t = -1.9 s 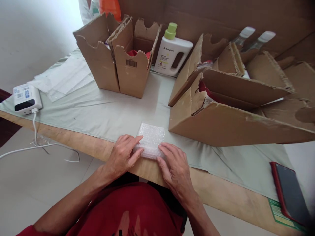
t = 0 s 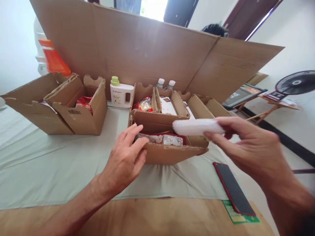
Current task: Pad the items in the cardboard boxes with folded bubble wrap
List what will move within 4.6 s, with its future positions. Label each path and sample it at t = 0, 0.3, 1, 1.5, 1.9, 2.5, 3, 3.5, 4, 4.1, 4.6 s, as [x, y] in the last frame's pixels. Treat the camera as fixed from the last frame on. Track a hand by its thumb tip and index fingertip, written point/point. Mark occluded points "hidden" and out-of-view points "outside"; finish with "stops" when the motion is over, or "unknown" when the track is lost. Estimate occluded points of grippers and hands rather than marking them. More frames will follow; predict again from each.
folded bubble wrap: [197, 127] [171, 124] [178, 126] [159, 130] [159, 136] [158, 132] [160, 131] [108, 148] [109, 146] [96, 143] [89, 138]
cardboard box with red-and-white packet: [166, 141] [166, 141] [170, 141] [171, 142] [171, 143] [166, 143] [166, 141] [109, 161] [116, 156] [102, 156] [96, 142]
left hand: [141, 147]/[149, 142] [141, 150]/[148, 151] [159, 149]/[156, 151] [161, 154]/[157, 162] [160, 155]/[156, 160] [156, 147]/[156, 147] [139, 157]/[128, 132] [89, 186]/[82, 172] [92, 196]/[74, 171] [86, 204]/[62, 180] [104, 213]/[85, 185]
right hand: [210, 130]/[210, 125] [184, 124]/[177, 121] [192, 126]/[186, 124] [171, 128]/[170, 128] [174, 133]/[172, 137] [165, 130]/[171, 140] [188, 157]/[189, 147] [141, 181]/[143, 167] [140, 165]/[143, 149] [130, 152]/[134, 136] unknown

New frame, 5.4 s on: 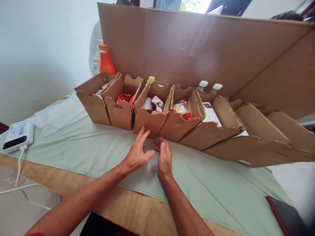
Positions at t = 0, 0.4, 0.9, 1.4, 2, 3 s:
cardboard box with red-and-white packet: [154, 113] [152, 103] stops
cardboard box with red snack bags: [123, 103] [123, 103] [119, 102] [141, 159] [174, 141] [169, 144]
left hand: [151, 150]/[151, 130] [123, 155]/[127, 141] [101, 141]/[100, 134] [91, 142]/[98, 136] [132, 146]/[136, 137] [132, 133]/[134, 134]
right hand: [163, 142]/[158, 138] [146, 138]/[145, 132] [122, 110]/[120, 111] [200, 177]/[205, 158] [184, 168]/[184, 164] [177, 170]/[179, 169]

